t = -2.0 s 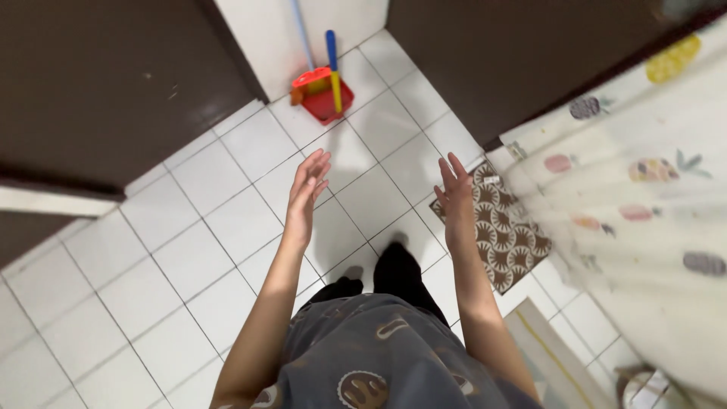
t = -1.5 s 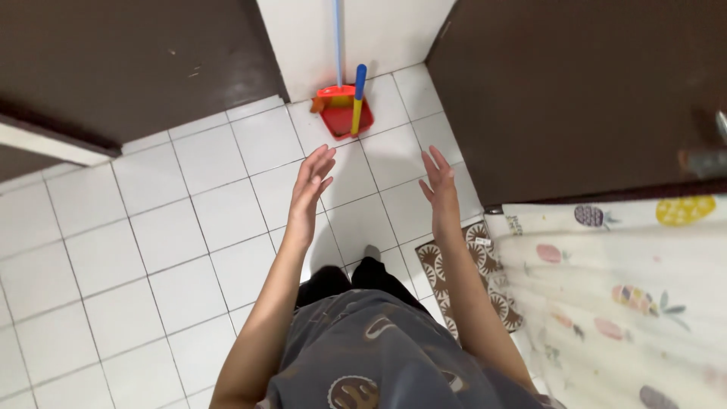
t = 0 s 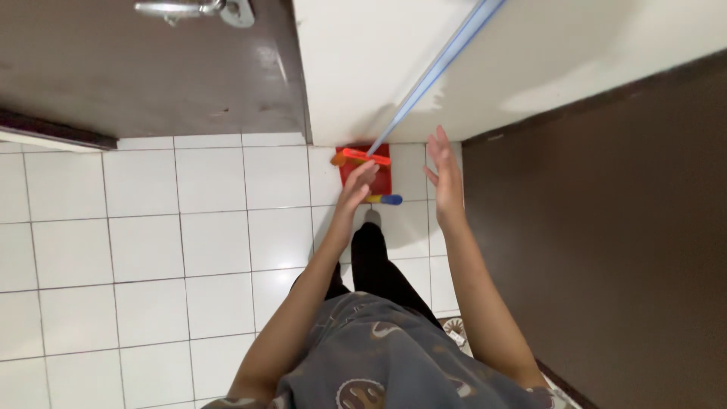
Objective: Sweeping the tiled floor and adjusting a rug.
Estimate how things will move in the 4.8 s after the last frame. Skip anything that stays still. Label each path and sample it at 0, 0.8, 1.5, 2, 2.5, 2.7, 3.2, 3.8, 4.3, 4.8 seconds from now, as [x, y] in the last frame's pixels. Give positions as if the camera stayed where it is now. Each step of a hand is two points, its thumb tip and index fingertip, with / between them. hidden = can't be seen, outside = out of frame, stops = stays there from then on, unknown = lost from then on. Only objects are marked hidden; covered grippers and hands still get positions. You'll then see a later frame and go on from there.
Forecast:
broom with light blue handle and orange head: [416, 93] [446, 60] [488, 109] [565, 159] [632, 353] outside outside outside outside outside
red dustpan with yellow and blue handle: [369, 175] [369, 175] [364, 177] [370, 203] [380, 219] [386, 229] [399, 283] [377, 358] [381, 390] outside
left hand: [367, 185]/[372, 161] [407, 206]/[402, 184] [391, 211]/[395, 198] [396, 230]/[404, 217] [414, 270]/[418, 262] [413, 291]/[418, 282] [438, 406]/[470, 393] outside outside outside
right hand: [448, 149]/[441, 129] [414, 89]/[419, 72] [436, 122]/[435, 116] [516, 158]/[519, 153] [601, 325]/[597, 321] [606, 396]/[601, 392] outside outside outside outside

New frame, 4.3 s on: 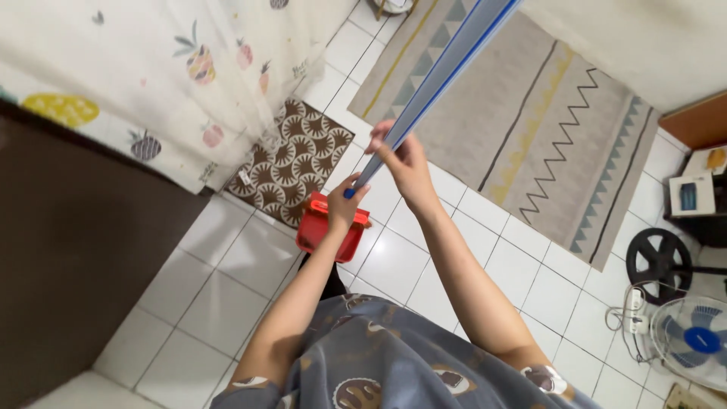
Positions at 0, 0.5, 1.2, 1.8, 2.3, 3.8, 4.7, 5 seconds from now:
broom with light blue handle and orange head: [409, 117] [431, 78] outside outside outside [416, 34] [392, 101] [420, 144]
red dustpan with yellow and blue handle: [326, 231] [329, 173] [339, 88] [347, 26] [347, 5] [330, 29] [301, 55] [319, 71]
left hand: [368, 187]/[361, 177] [383, 131]/[379, 126] [387, 79]/[377, 74] [372, 31]/[363, 28] [359, 16]/[359, 6] [346, 39]/[344, 31] [311, 70]/[314, 62] [322, 84]/[326, 77]
right hand: [374, 143]/[376, 131] [375, 104]/[376, 107] [422, 5]/[419, 16] outside outside [390, 14]/[389, 17] [369, 77]/[367, 85] [398, 112]/[396, 129]

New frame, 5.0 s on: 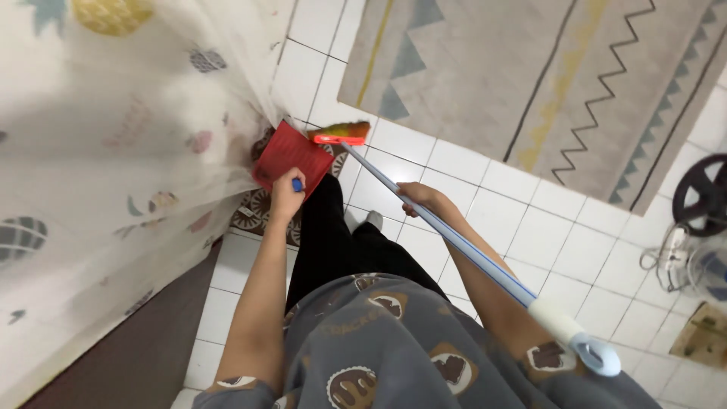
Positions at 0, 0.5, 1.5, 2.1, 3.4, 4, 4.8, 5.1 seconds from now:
broom with light blue handle and orange head: [429, 219] [484, 272] [487, 280] [455, 307] [471, 322] [451, 327] [493, 322] [493, 348]
red dustpan with yellow and blue handle: [291, 159] [350, 173] [367, 217] [347, 218] [370, 234] [356, 256] [413, 246] [421, 247]
left hand: [299, 187]/[302, 181] [349, 216]/[353, 212] [342, 237]/[347, 233] [319, 248]/[326, 246] [350, 277]/[354, 276] [352, 291]/[355, 285] [396, 270]/[400, 270] [398, 270]/[403, 266]
right hand: [398, 182]/[398, 195] [469, 242]/[464, 239] [474, 253]/[469, 245] [445, 290]/[445, 276] [464, 310]/[457, 292] [431, 309]/[427, 292] [485, 294]/[483, 279] [488, 334]/[478, 313]

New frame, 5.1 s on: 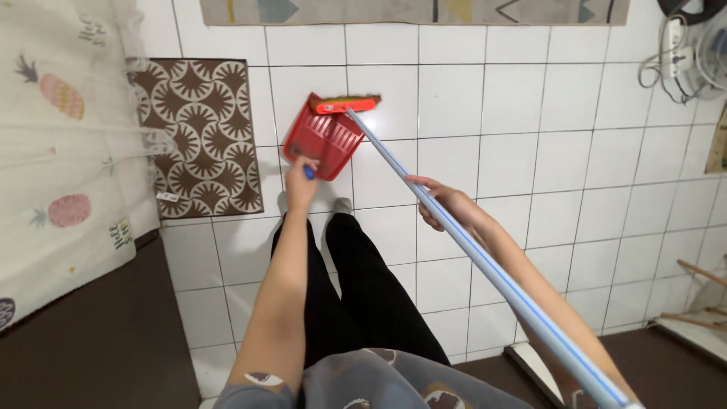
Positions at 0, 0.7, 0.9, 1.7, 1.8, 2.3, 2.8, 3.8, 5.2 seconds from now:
broom with light blue handle and orange head: [441, 214] [474, 199] [508, 184] [585, 104] [585, 107] [529, 157] [646, 135] [708, 84] outside
red dustpan with yellow and blue handle: [325, 137] [328, 129] [334, 125] [400, 62] [399, 58] [405, 53] [473, 42] [498, 40] [562, 54]
left hand: [311, 178]/[312, 170] [319, 170]/[315, 163] [320, 168]/[317, 161] [378, 95]/[379, 83] [379, 93]/[381, 81] [382, 84]/[385, 70] [444, 73]/[449, 61] [483, 69]/[490, 57] [534, 71]/[543, 61]
right hand: [425, 196]/[410, 180] [433, 173]/[429, 187] [473, 157]/[461, 167] [566, 73]/[554, 75] [564, 77]/[548, 81] [514, 127]/[499, 131] [645, 112]/[626, 112] [707, 57]/[687, 84] outside

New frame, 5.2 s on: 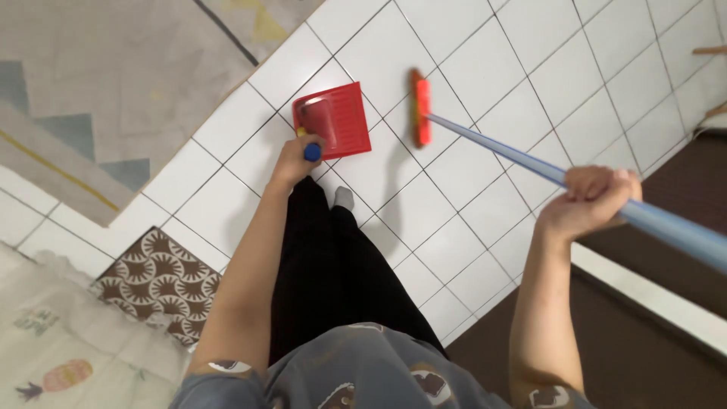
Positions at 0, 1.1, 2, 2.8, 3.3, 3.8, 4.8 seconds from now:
broom with light blue handle and orange head: [540, 168] [571, 305] [555, 255] [540, 275] [571, 174] outside outside
red dustpan with yellow and blue handle: [333, 120] [449, 182] [416, 144] [403, 131] [388, 97] [349, 27] outside
left hand: [319, 158]/[320, 144] [431, 203]/[439, 198] [397, 171]/[404, 164] [380, 154]/[387, 153] [356, 118]/[363, 107] [334, 81]/[331, 67] [359, 18]/[356, 2]
right hand: [623, 174]/[604, 195] [593, 312]/[580, 316] [579, 248]/[560, 263] [558, 269]/[550, 281] [638, 191]/[612, 218] outside/[591, 7] outside

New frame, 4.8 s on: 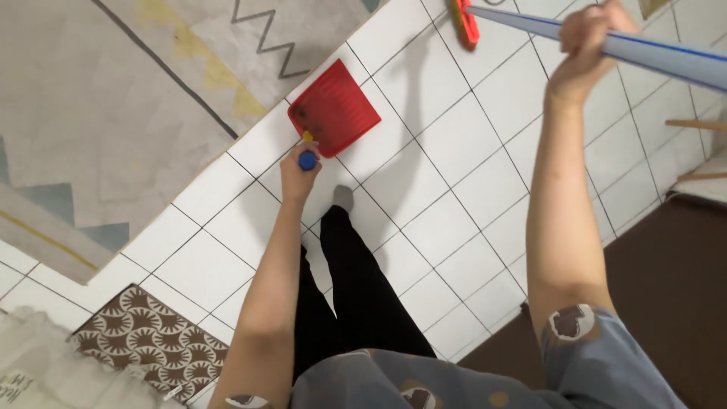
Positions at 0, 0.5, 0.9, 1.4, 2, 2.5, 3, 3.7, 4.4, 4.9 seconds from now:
broom with light blue handle and orange head: [557, 31] [479, 126] [498, 182] [408, 166] [428, 244] [371, 276] [273, 358] outside outside outside
red dustpan with yellow and blue handle: [334, 109] [329, 114] [313, 133] [269, 180] [245, 201] [232, 216] [218, 237] [207, 311] outside outside
left hand: [318, 162]/[314, 153] [334, 154]/[328, 145] [305, 189]/[299, 174] [264, 227]/[258, 218] [239, 254]/[233, 243] [247, 260]/[239, 248] [241, 267]/[237, 261] [227, 334]/[212, 332] outside outside
right hand: [599, 8]/[590, 43] [472, 109]/[486, 133] [555, 189]/[547, 208] [407, 153]/[426, 170] [487, 253]/[488, 278] [374, 260]/[380, 279] [269, 350]/[292, 366] outside outside outside

